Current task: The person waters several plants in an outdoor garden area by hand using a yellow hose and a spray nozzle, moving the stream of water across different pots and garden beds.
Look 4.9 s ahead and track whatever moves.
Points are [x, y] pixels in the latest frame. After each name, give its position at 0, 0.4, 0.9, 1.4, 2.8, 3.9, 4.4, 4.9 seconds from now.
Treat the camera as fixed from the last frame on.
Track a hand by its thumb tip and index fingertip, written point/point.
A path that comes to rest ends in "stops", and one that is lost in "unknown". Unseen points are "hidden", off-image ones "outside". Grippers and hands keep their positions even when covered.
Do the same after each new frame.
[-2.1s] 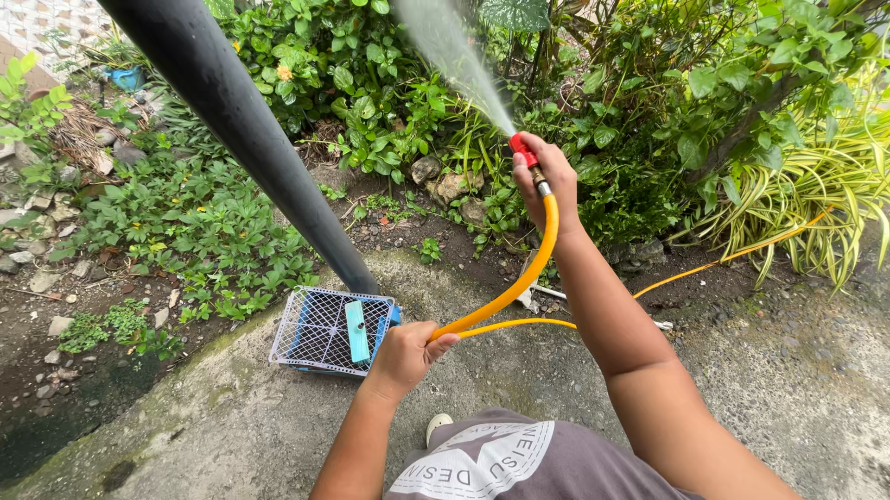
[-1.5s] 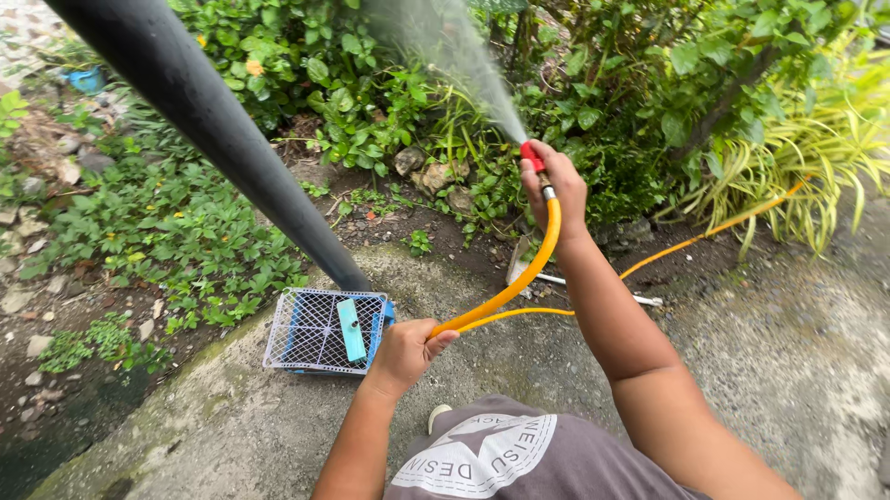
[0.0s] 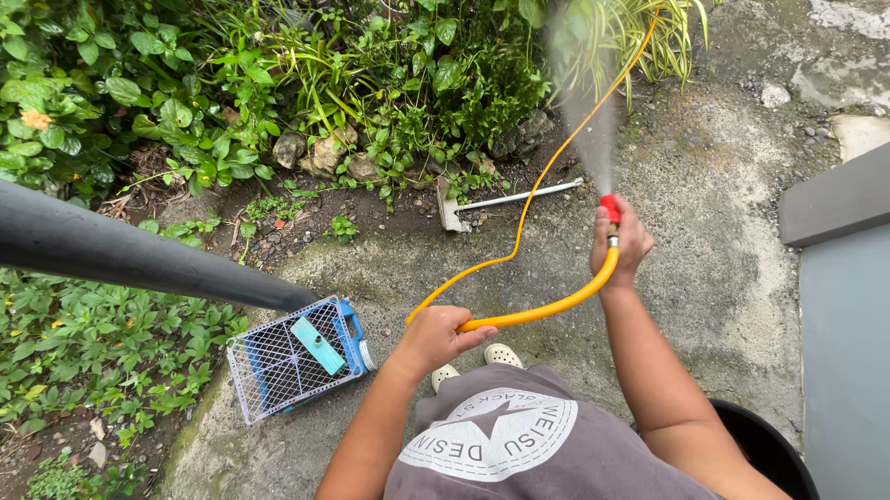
yellow hose with red spray nozzle: [581, 294] [580, 293] [564, 285] [544, 269] [343, 458] outside outside outside
left hand: [492, 335]/[459, 337] [491, 336]/[465, 340] [491, 337]/[464, 345] [491, 338]/[469, 354] outside outside outside outside
right hand: [600, 213]/[616, 199] [586, 213]/[596, 199] [553, 205]/[558, 194] [512, 199]/[511, 188] [273, 403]/[266, 393] outside outside outside

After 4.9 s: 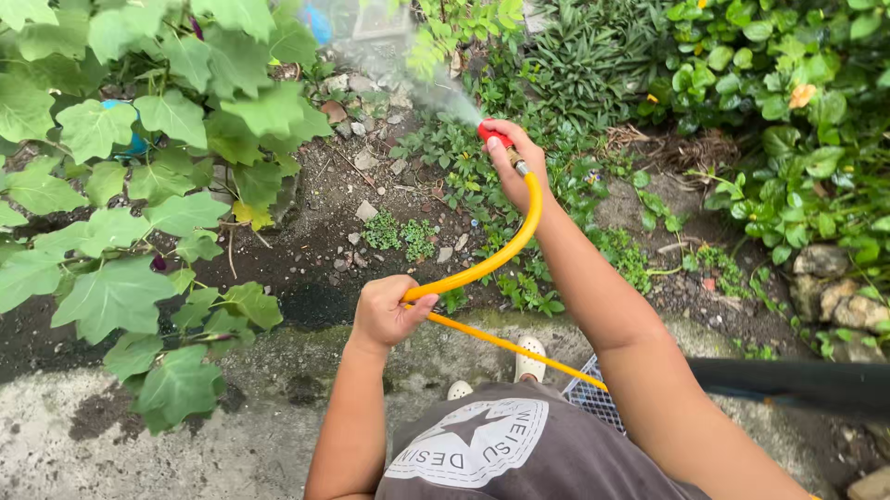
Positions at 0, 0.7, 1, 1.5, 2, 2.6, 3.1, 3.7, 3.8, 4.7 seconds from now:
yellow hose with red spray nozzle: [513, 247] [550, 175] [554, 173] [554, 184] [552, 187] [584, 207] [672, 245] [737, 341] [733, 349] [681, 372]
left hand: [437, 298]/[414, 299] [497, 247]/[474, 263] [507, 249]/[483, 266] [512, 250]/[490, 267] [504, 258]/[484, 275] [519, 272]/[492, 291] [582, 272]/[549, 281] [632, 305]/[594, 294] [627, 307]/[592, 295] [592, 309]/[568, 296]
right hand: [490, 142]/[487, 126] [518, 72]/[516, 55] [515, 78]/[512, 65] [512, 92]/[510, 83] [506, 117]/[501, 105] [574, 136]/[572, 127] [690, 185]/[694, 176] [800, 309]/[811, 305] [799, 323]/[811, 318] [763, 354]/[771, 348]

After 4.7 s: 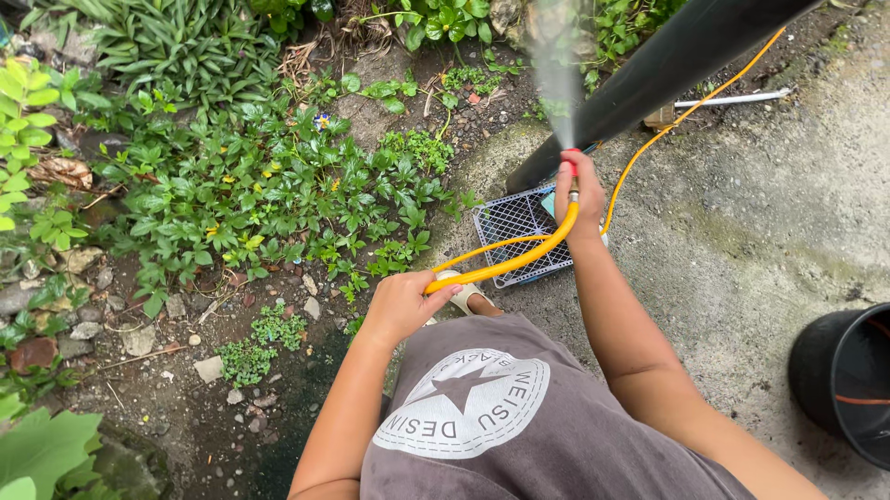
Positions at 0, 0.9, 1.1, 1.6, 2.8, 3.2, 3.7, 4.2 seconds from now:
yellow hose with red spray nozzle: [548, 246] [554, 245] [554, 237] [535, 230] [515, 226] [486, 225] [478, 224] [484, 219]
left hand: [457, 289]/[431, 294] [469, 301]/[451, 302] [471, 296]/[455, 297] [454, 297]/[443, 296] [449, 302]/[436, 308] [423, 308]/[414, 308] stops
right hand: [566, 166]/[565, 156] [558, 137]/[557, 121] [551, 126]/[547, 108] [517, 119]/[511, 103] [473, 128]/[470, 107] [456, 121]/[450, 95] [435, 102]/[427, 118] [445, 84]/[435, 98]

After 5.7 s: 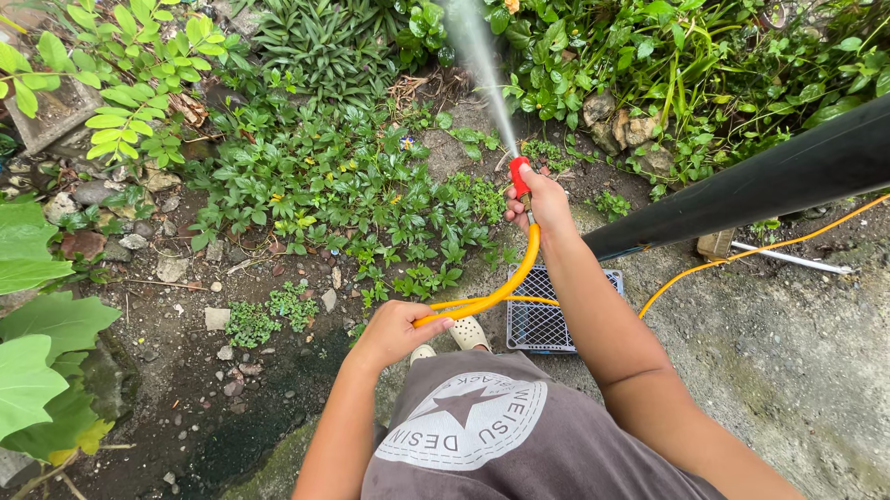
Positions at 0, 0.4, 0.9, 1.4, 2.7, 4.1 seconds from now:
yellow hose with red spray nozzle: [521, 274] [521, 270] [520, 271] [513, 275] [492, 273] [484, 278]
left hand: [449, 326]/[425, 331] [448, 326]/[431, 328] [448, 325]/[424, 332] [442, 331]/[429, 330] [430, 330]/[413, 338] [431, 338]/[413, 351]
right hand: [525, 167]/[515, 176] [524, 167]/[513, 178] [520, 167]/[509, 175] [508, 166]/[495, 173] [473, 169]/[461, 181] [453, 181]/[442, 195]

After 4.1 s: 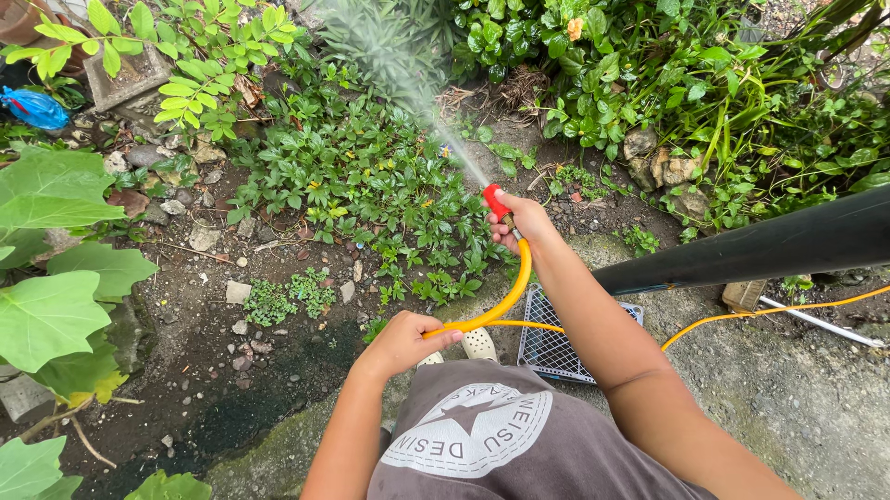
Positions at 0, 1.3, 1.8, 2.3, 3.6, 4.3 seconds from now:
yellow hose with red spray nozzle: [517, 289] [513, 289] [524, 289] [528, 290] [534, 263] [534, 251]
left hand: [458, 339]/[437, 349] [457, 339]/[431, 350] [462, 334]/[439, 344] [465, 334]/[437, 344] [468, 313]/[455, 318] [468, 301]/[448, 310]
right hand: [499, 191]/[485, 203] [489, 195]/[476, 207] [512, 193]/[499, 205] [523, 193]/[511, 203] [555, 154]/[543, 160] [557, 138]/[546, 149]

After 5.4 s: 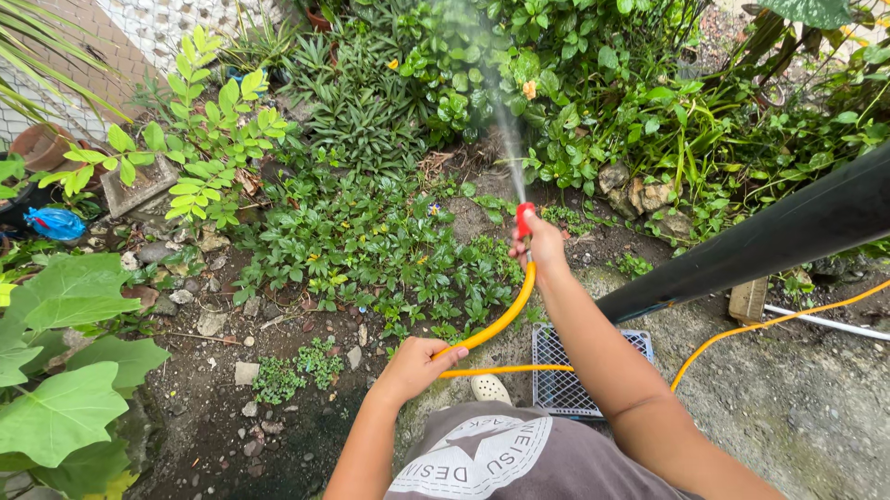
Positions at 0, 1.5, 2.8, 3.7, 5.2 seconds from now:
yellow hose with red spray nozzle: [520, 301] [528, 324] [546, 339] [555, 356] [505, 328]
left hand: [464, 353]/[446, 369] [476, 369]/[457, 384] [486, 369]/[470, 374] [498, 377]/[475, 382] [462, 374]/[442, 391]
right hand: [530, 213]/[521, 223] [536, 248]/[525, 257] [572, 268]/[559, 276] [577, 288]/[564, 293] [478, 254]/[468, 271]

